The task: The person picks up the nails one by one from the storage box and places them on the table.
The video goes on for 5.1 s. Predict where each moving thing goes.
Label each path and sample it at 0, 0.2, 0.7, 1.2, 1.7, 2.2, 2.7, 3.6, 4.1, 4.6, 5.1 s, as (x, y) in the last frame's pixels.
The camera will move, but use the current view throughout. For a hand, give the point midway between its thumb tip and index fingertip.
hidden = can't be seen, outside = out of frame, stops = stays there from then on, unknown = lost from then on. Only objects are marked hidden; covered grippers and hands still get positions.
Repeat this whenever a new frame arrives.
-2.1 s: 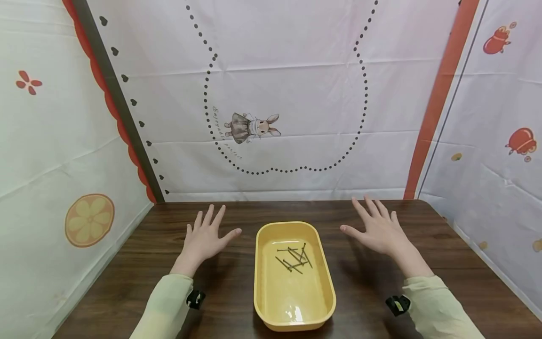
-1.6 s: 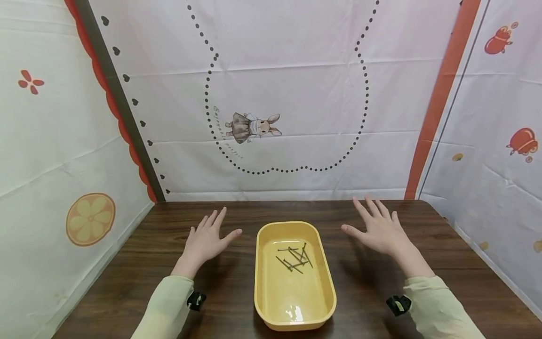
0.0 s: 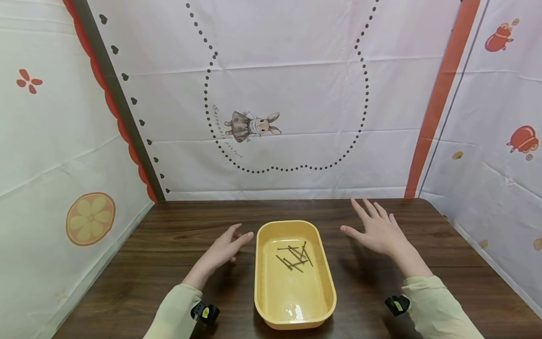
left hand: (243, 230) (243, 231) (244, 237) (247, 244) (246, 249) (247, 254) (250, 258) (253, 261) (254, 262) (254, 265) (253, 267)

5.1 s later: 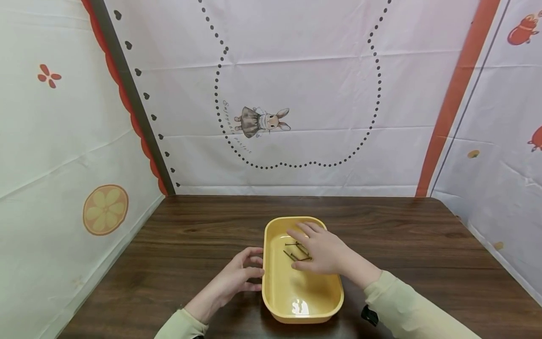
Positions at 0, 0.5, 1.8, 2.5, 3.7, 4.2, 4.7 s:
right hand: (286, 248) (284, 252) (301, 265) (302, 264) (308, 266) stops

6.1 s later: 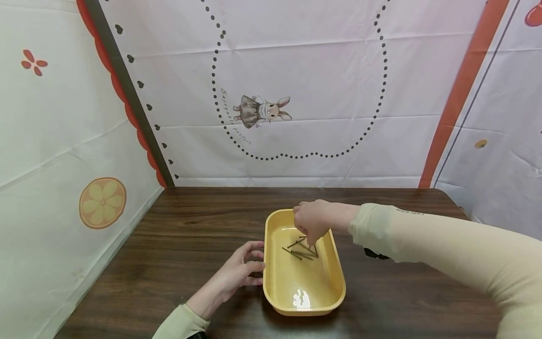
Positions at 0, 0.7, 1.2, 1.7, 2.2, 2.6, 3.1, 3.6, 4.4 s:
dark metal nail: (304, 237) (315, 224) (330, 218) (339, 226) (347, 233) (353, 238) (354, 242) stops
right hand: (311, 238) (322, 225) (335, 219) (347, 228) (354, 235) (357, 242) (358, 247) stops

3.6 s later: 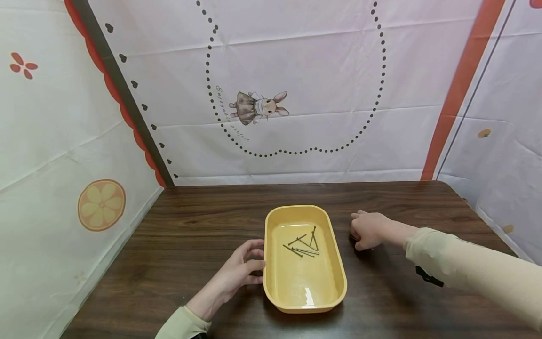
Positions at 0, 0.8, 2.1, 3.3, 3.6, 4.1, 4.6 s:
right hand: (359, 245) (358, 246) (359, 246) (360, 222) (358, 214) (356, 205) (347, 200)

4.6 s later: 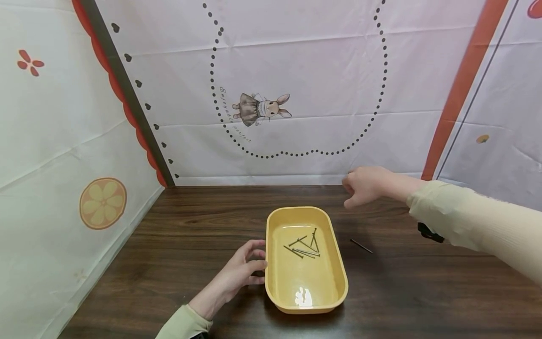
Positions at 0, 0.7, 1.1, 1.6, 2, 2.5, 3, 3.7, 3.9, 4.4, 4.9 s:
right hand: (348, 202) (323, 200) (310, 206) (295, 219) (290, 227) (285, 233) (285, 242) (285, 248) (286, 247) (285, 249) (284, 252)

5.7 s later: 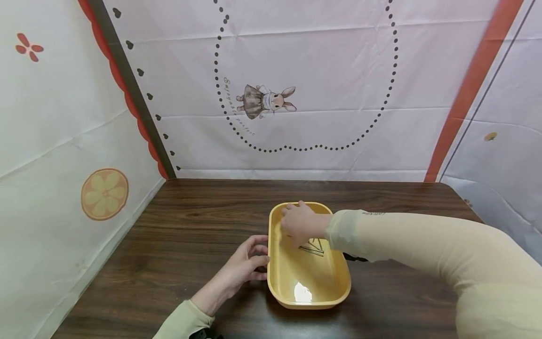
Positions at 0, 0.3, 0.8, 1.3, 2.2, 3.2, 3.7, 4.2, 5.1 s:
dark metal nail: (292, 237) (292, 232) (294, 228) (297, 215) (312, 204) hidden hidden hidden (363, 227)
right hand: (292, 242) (293, 238) (295, 233) (299, 221) (315, 208) (331, 202) (343, 206) (354, 213) (366, 231)

